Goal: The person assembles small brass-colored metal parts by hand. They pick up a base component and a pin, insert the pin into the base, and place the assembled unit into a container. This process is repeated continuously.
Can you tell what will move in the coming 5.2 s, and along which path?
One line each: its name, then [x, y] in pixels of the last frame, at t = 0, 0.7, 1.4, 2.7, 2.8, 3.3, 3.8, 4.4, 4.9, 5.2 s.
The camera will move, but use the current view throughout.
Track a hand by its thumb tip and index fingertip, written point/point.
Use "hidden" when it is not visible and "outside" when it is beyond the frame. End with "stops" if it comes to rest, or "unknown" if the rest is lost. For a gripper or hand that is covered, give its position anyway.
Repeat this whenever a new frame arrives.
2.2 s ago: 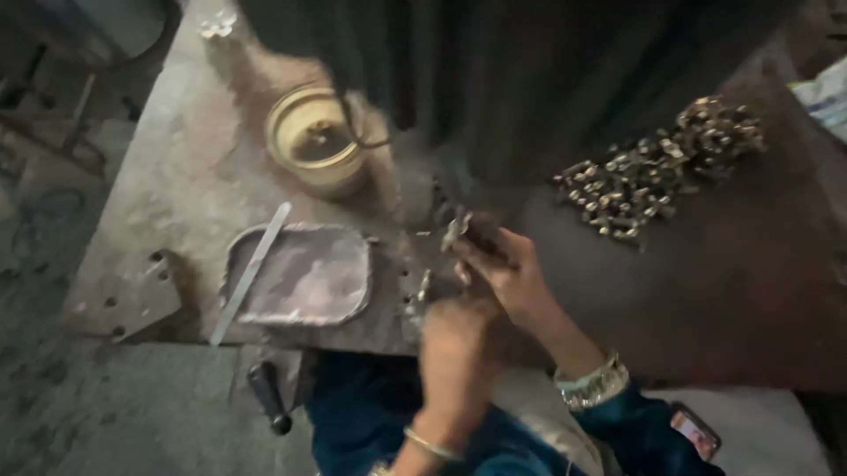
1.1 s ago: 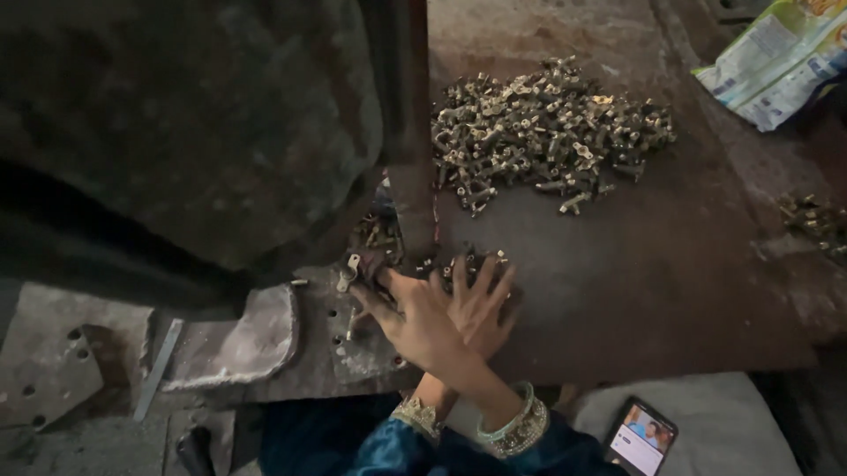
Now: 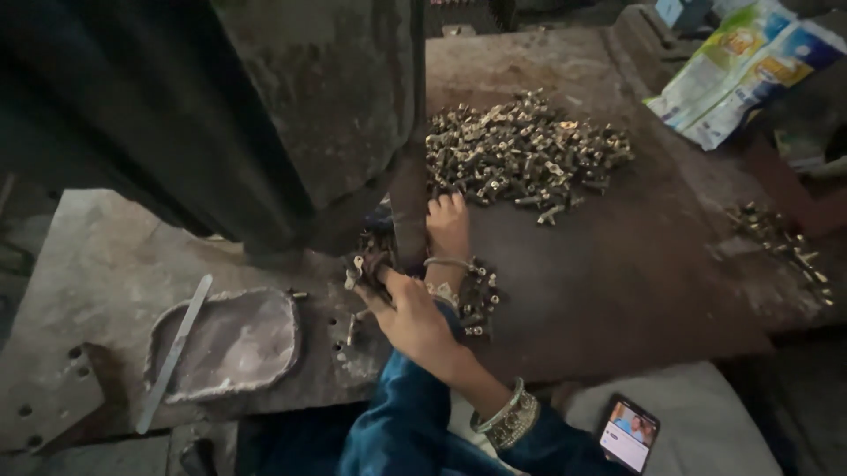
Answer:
dark gripping rag: [377, 268] [379, 263] [371, 261] [378, 287] [368, 295] [372, 291] [373, 287] [375, 295] [407, 324] [399, 344]
brass valve body: [355, 271] [355, 272] [348, 269] [355, 277] [344, 287] [349, 279] [348, 276] [351, 287] [384, 322] [331, 348]
brass valve body: hidden [426, 392] hidden [350, 361] [350, 361] [350, 361] [350, 361] [350, 361] [350, 361] [355, 353]
small metal pin: [353, 329] [353, 329] [349, 320] hidden hidden [350, 373] hidden hidden hidden hidden
left hand: [464, 243]/[465, 235] [425, 398]/[428, 380] [368, 380]/[364, 342] [256, 371]/[261, 360] [257, 369]/[261, 358] [332, 400]/[325, 388] [335, 365]/[322, 356] [324, 386]/[307, 360] [325, 365]/[324, 327] [334, 362]/[333, 344]
right hand: [360, 296]/[368, 271] [364, 288]/[353, 272] [358, 283]/[341, 271] [357, 291]/[350, 281] [350, 298]/[341, 288] [356, 296]/[350, 286] [351, 289]/[343, 279] [354, 291]/[345, 276] [389, 327]/[383, 313] [399, 369]/[393, 344]

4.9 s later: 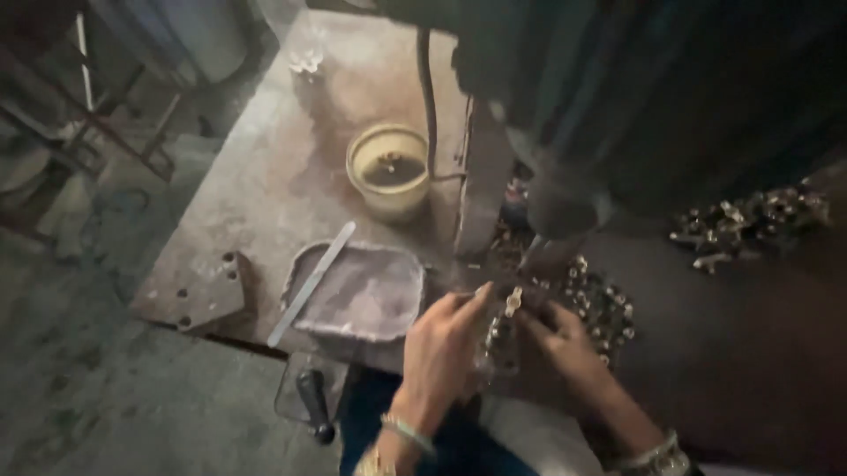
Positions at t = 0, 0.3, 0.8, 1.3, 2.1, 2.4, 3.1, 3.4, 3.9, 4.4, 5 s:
dark gripping rag: [536, 311] [523, 327] [534, 300] [533, 268] [496, 242] [481, 244] [481, 253] [483, 250] [501, 231] [507, 237] [534, 231]
brass valve body: [513, 301] [482, 306] hidden hidden hidden hidden hidden hidden hidden hidden hidden
brass valve body: [495, 333] [500, 325] [509, 310] [518, 247] [524, 251] [516, 245] [520, 249] [520, 248] [544, 243] [534, 253] [534, 264]
brass valve body: hidden hidden hidden hidden [550, 365] [522, 376] [528, 355] [523, 330] hidden hidden [492, 333]
left hand: [478, 320]/[492, 285] [484, 320]/[483, 304] [510, 316]/[499, 288] [496, 299]/[487, 273] [547, 377]/[552, 364] [522, 378]/[525, 361] [518, 374]/[525, 358] [500, 363]/[524, 333] [539, 340]/[544, 322] [537, 330]/[530, 335] [408, 302]/[411, 296]
right hand: [519, 308]/[513, 293] [519, 350]/[514, 325] [522, 323]/[522, 308] [522, 278]/[524, 291] [480, 257]/[491, 226] [485, 274]/[495, 245] [491, 268]/[497, 259] [489, 274]/[496, 267] [493, 257]/[497, 257] [505, 241]/[523, 248] [514, 230]/[534, 247]

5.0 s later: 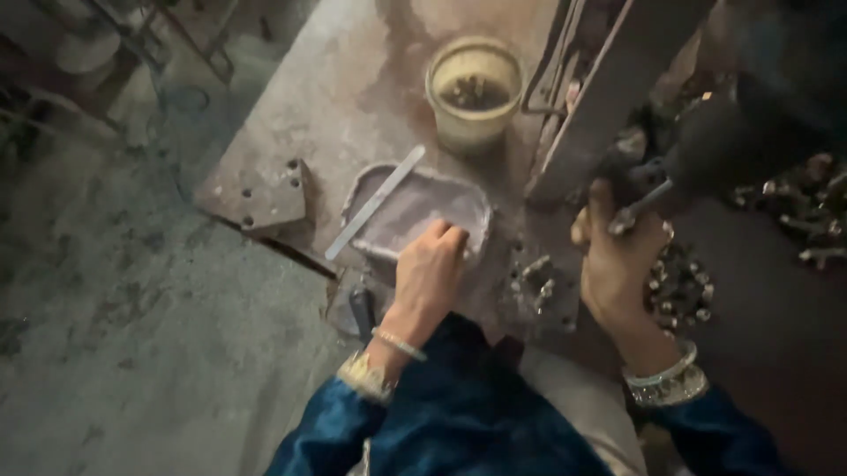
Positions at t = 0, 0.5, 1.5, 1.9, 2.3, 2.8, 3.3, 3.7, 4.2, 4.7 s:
dark gripping rag: [618, 189] [614, 175] [614, 166] [609, 180] [594, 242] [579, 307] [577, 269] [595, 252] [622, 225] [624, 225]
brass valve body: [622, 222] [619, 206] [628, 209] [632, 218] [603, 230] [516, 200] [413, 163] [413, 163] [413, 163] hidden
brass valve body: [543, 294] [543, 294] [543, 294] [543, 294] [543, 294] [543, 294] [555, 276] [608, 215] [600, 199] [602, 209]
small metal pin: hidden [476, 245] [499, 262] [509, 270] hidden hidden hidden hidden hidden hidden
left hand: [461, 246]/[465, 240] [462, 259]/[465, 248] [537, 278]/[540, 253] [531, 279]/[522, 244] [565, 272]/[593, 238] [535, 240]/[529, 217] [517, 242]/[519, 217] [601, 236]/[601, 202] [542, 218]/[547, 177] [424, 129]/[423, 123]
right hand: [594, 184]/[613, 206] [587, 181]/[606, 208] [582, 182]/[590, 201] [582, 182]/[594, 179] [559, 243]/[564, 232] [553, 321]/[561, 273] [573, 293]/[567, 263] [595, 239]/[587, 218] [598, 232]/[596, 223] [609, 228]/[604, 208]

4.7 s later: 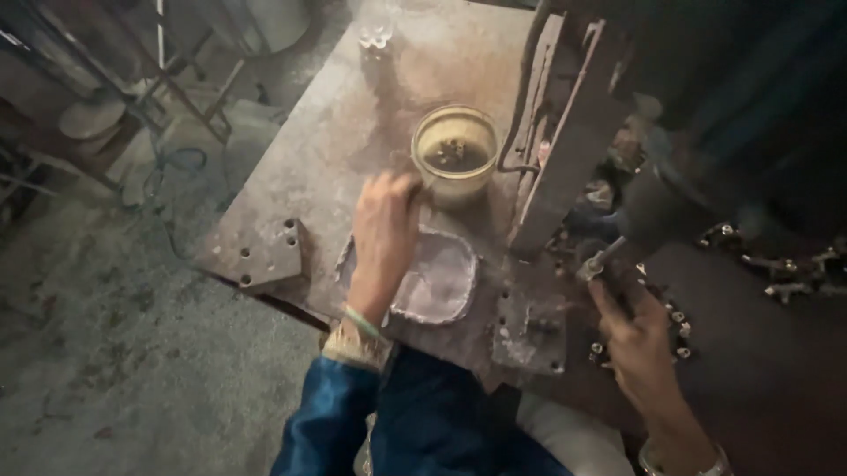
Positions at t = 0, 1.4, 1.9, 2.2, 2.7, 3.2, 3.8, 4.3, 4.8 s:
dark gripping rag: [611, 280] [609, 262] [618, 264] [618, 266] [612, 273] [617, 283] stops
brass valve body: [590, 268] [654, 271] [648, 284] [643, 283] [635, 288] [617, 278] [611, 276] [616, 281] [633, 281]
brass valve body: hidden hidden [572, 400] [568, 388] [560, 366] [551, 342] stops
small metal pin: hidden hidden hidden hidden hidden hidden [462, 296] [530, 367] [530, 350]
left hand: [422, 192]/[421, 187] [660, 297]/[671, 285] [577, 411]/[579, 401] [555, 391]/[590, 357] [581, 360]/[587, 337] [494, 339]/[503, 317] [453, 304]/[456, 291] [531, 385]/[528, 372] [545, 336]/[562, 306]

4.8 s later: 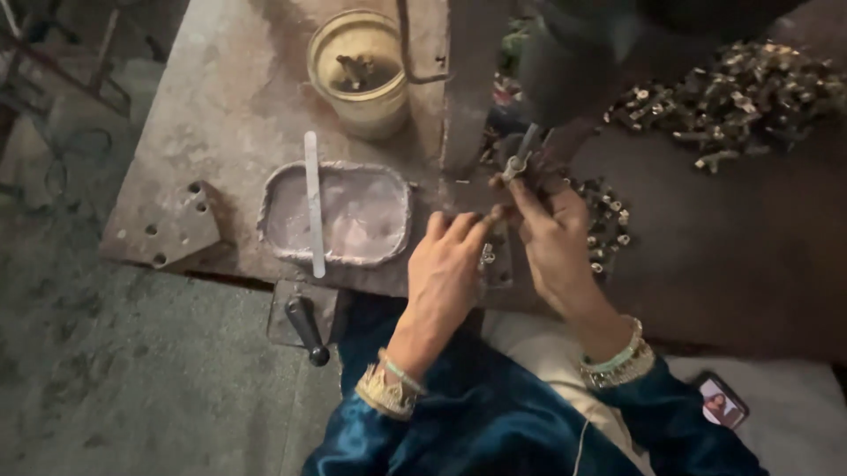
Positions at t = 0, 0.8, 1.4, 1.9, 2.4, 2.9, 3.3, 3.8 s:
dark gripping rag: [537, 182] [536, 176] [539, 185] [525, 235] [490, 255] [538, 188] [529, 181] [531, 154]
brass valve body: [515, 167] [512, 164] [510, 179] [496, 227] hidden hidden hidden hidden
brass valve body: [487, 255] [487, 255] [487, 255] [487, 255] [487, 255] [508, 173] [511, 159] [511, 146]
small metal pin: [465, 269] [460, 242] [459, 180] hidden hidden hidden hidden hidden
left hand: [476, 251]/[486, 218] [458, 255]/[450, 225] [458, 205]/[427, 149] [474, 242]/[473, 213] [361, 136]/[345, 90] [503, 190]/[477, 156] [519, 266]/[521, 251] [554, 208]/[564, 187]
right hand: [518, 181]/[511, 167] [520, 177]/[507, 166] [521, 198]/[509, 185] [506, 249]/[497, 227] [500, 275]/[489, 249] [509, 201]/[502, 179] [497, 180]/[494, 176] [494, 175]/[523, 171]

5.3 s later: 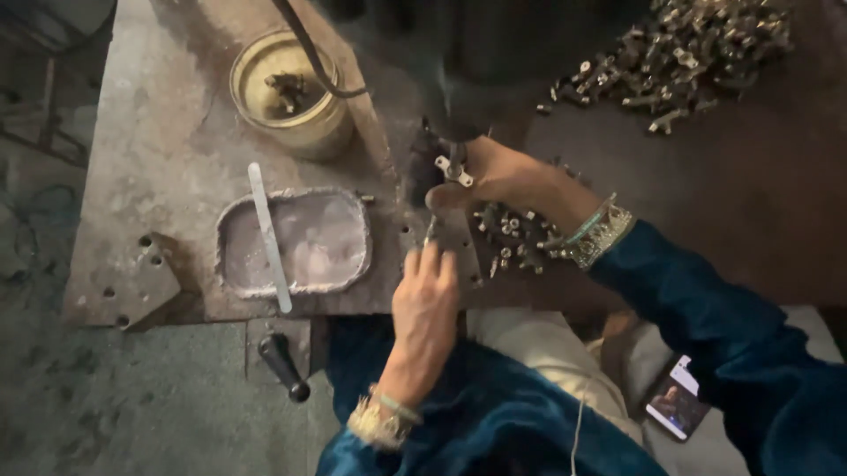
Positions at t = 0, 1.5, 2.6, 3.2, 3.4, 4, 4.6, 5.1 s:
dark gripping rag: [423, 168] [439, 136] [440, 130] [452, 155] [465, 164] [451, 247] [432, 162] [430, 133]
brass valve body: [454, 171] [430, 171] [436, 168] [462, 181] [472, 182] hidden hidden hidden
brass valve body: hidden [433, 255] [433, 255] [433, 255] [433, 255] [438, 220] [443, 177] [444, 162]
small metal pin: hidden [406, 272] [415, 214] hidden hidden hidden hidden hidden
left hand: [446, 285]/[449, 258] [400, 289]/[397, 280] [423, 242]/[408, 219] [425, 237]/[431, 200] [422, 234]/[419, 206] [334, 204]/[324, 173] [423, 238]/[383, 194] [503, 257]/[506, 224]
right hand: [428, 206]/[432, 185] [429, 152]/[462, 168] [421, 153]/[448, 165] [458, 194]/[459, 181] [465, 207]/[466, 182] [470, 272]/[450, 250] [417, 171]/[419, 167] [418, 148]/[437, 169]

